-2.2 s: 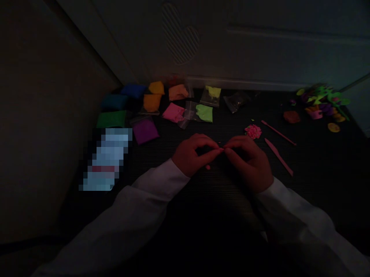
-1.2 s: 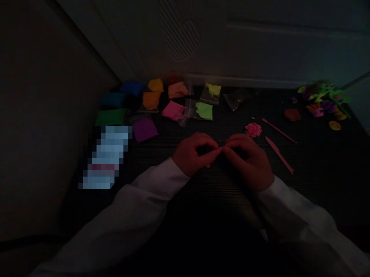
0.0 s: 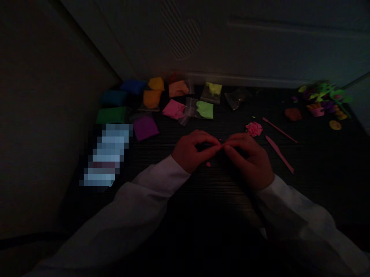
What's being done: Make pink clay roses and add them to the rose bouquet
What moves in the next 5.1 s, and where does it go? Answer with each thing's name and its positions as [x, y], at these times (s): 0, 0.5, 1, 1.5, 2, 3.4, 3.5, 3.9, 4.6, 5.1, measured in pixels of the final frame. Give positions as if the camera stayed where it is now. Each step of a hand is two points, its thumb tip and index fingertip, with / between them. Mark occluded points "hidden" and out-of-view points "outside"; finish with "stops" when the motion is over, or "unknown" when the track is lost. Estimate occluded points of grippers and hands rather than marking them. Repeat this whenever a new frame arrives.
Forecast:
small pink clay petal: [223, 145] [226, 144] [226, 145] [224, 146] [224, 146] [218, 152] [218, 151] [217, 148] stops
left hand: [220, 149]/[220, 148] [217, 147]/[216, 147] [218, 147]/[217, 146] [221, 152]/[222, 149] [220, 150]/[220, 149] [212, 150]/[212, 149] [213, 150]/[213, 148] [217, 153]/[217, 148] [214, 150]/[216, 150] [215, 149]/[216, 147]
right hand: [227, 149]/[224, 147] [231, 147]/[226, 146] [229, 148]/[225, 146] [227, 150]/[226, 146] [229, 148]/[228, 146] [220, 152]/[221, 152] stops

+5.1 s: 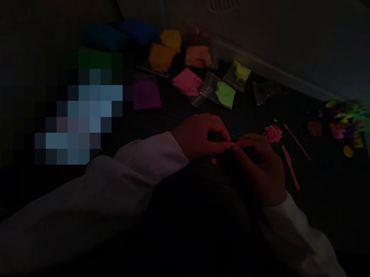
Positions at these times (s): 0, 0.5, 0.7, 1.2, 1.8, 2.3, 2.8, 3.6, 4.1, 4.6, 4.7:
small pink clay petal: [232, 145] [233, 144] [232, 144] [232, 148] [227, 150] stops
left hand: [230, 146]/[230, 145] [230, 144]/[230, 143] [230, 144]/[229, 144] [226, 145]/[227, 143] [224, 146]/[224, 145] [226, 149]/[225, 147] [225, 151]/[227, 150] [225, 148]/[225, 146] [224, 149]/[223, 147] [225, 144]/[225, 143] [225, 140]/[225, 139]
right hand: [235, 151]/[234, 148] [235, 151]/[234, 148] [236, 150]/[235, 147] [236, 150]/[236, 150] [232, 151]/[232, 152] [232, 151]/[232, 152] [232, 152]/[232, 151] [236, 155]/[231, 151] [230, 154]/[229, 148] [228, 160]/[227, 153] [222, 165]/[220, 157]

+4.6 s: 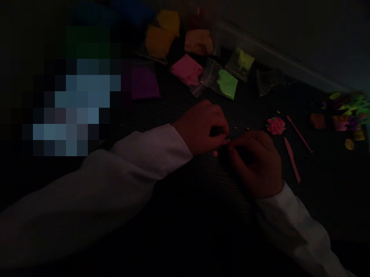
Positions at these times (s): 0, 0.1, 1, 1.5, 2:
small pink clay piece: [215, 153] [215, 153] [241, 143] [238, 140] [239, 136]
left hand: [227, 137]/[226, 135] [227, 132]/[227, 131] [235, 135]/[232, 145] [239, 139]/[235, 142] [240, 138]/[236, 140]
right hand: [230, 152]/[228, 145] [224, 158]/[221, 150] [244, 150]/[244, 145] [241, 152]/[240, 144] [252, 148]/[247, 141]

